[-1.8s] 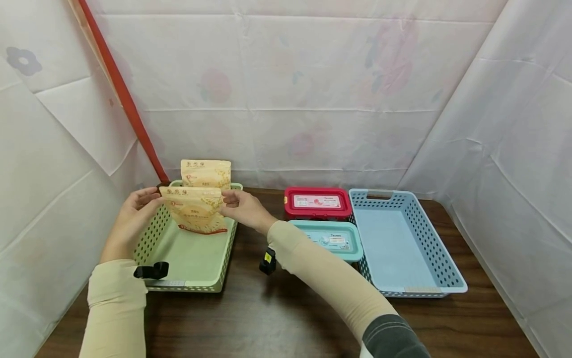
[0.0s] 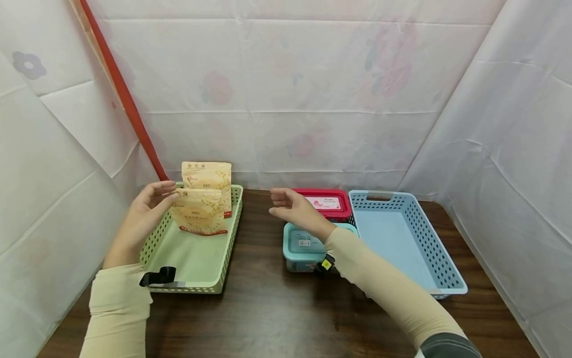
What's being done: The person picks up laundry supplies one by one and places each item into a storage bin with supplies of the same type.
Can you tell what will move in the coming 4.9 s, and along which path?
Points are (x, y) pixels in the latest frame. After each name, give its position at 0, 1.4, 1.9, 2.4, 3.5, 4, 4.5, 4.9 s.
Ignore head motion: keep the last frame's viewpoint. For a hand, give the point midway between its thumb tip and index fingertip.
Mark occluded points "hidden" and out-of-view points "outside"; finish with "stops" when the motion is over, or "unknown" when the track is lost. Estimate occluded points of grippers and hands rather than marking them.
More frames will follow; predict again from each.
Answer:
left hand: (168, 189) (227, 206) (241, 212) (255, 220) (269, 227) (278, 233) stops
right hand: (262, 201) (322, 214) (333, 219) (346, 222) (351, 230) (349, 232) stops

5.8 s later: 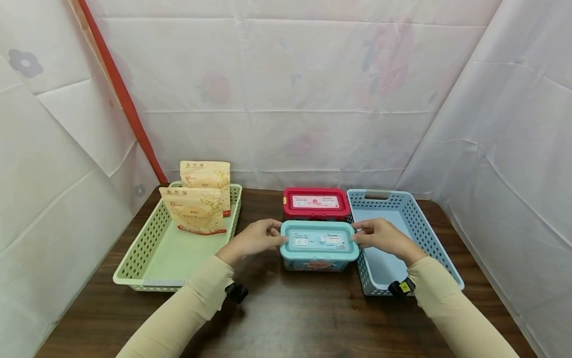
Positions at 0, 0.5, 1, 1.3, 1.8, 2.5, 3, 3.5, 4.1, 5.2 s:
teal laundry pod box: (319, 245) (306, 245) (300, 246) (296, 246) (295, 246) (295, 246) (296, 246) (296, 246) (296, 246) (304, 229)
left hand: (278, 234) (266, 235) (259, 237) (255, 237) (255, 236) (255, 240) (255, 239) (255, 240) (255, 240) (257, 222)
right hand: (344, 232) (331, 233) (324, 235) (321, 235) (321, 235) (321, 238) (320, 239) (321, 239) (320, 239) (336, 219)

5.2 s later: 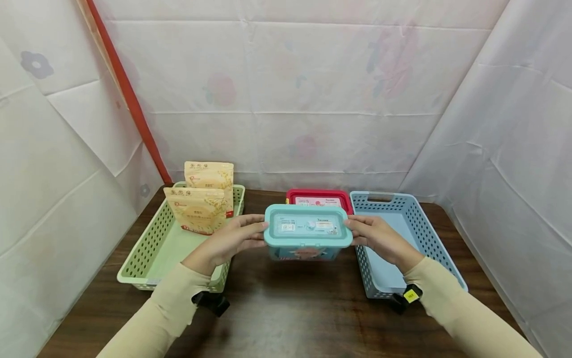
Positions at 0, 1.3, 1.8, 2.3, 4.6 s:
teal laundry pod box: (307, 231) (327, 216) (343, 213) (362, 209) (401, 209)
left hand: (260, 223) (278, 206) (293, 203) (314, 198) (362, 198)
right hand: (338, 221) (360, 206) (375, 203) (394, 203) (426, 206)

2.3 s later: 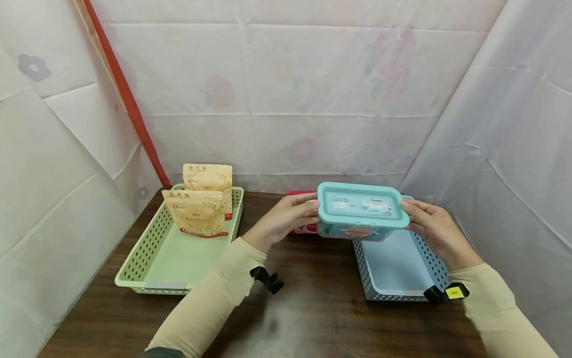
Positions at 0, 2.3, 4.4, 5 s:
teal laundry pod box: (361, 211) (400, 210) (390, 219) (389, 218)
left hand: (313, 199) (361, 199) (354, 212) (356, 211)
right hand: (393, 204) (425, 207) (417, 215) (417, 214)

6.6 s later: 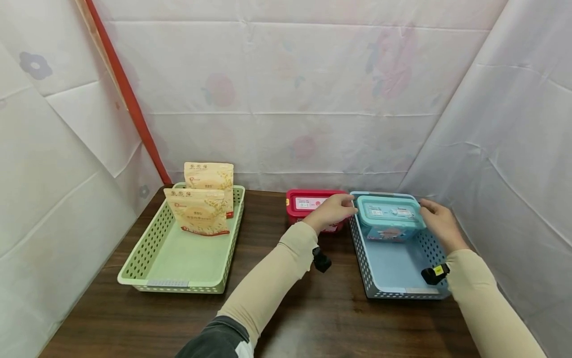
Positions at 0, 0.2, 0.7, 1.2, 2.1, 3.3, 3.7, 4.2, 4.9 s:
red laundry pod box: (311, 208) (311, 208) (311, 208) (311, 208) (311, 208) (319, 211) (318, 211) (315, 213) (309, 221)
left hand: (349, 203) (343, 199) (319, 188) (297, 183) (282, 189) (284, 196) (283, 197) (279, 200) (270, 207)
right hand: (416, 201) (412, 200) (388, 197) (364, 195) (346, 193) (338, 199) (337, 199) (334, 202) (326, 209)

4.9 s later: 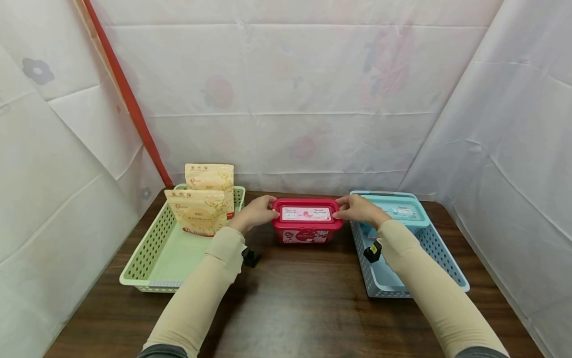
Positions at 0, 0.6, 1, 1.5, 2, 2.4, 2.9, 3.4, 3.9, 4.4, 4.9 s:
red laundry pod box: (307, 220) (300, 228) (300, 228) (300, 228) (299, 229) (299, 228) (300, 228) (302, 227) (305, 219) (309, 215) (319, 214)
left hand: (270, 207) (262, 216) (263, 216) (262, 219) (261, 223) (261, 222) (260, 220) (263, 219) (264, 209) (267, 204) (274, 202)
right hand: (326, 209) (321, 218) (320, 218) (321, 219) (322, 221) (323, 222) (325, 221) (328, 220) (332, 212) (338, 207) (347, 205)

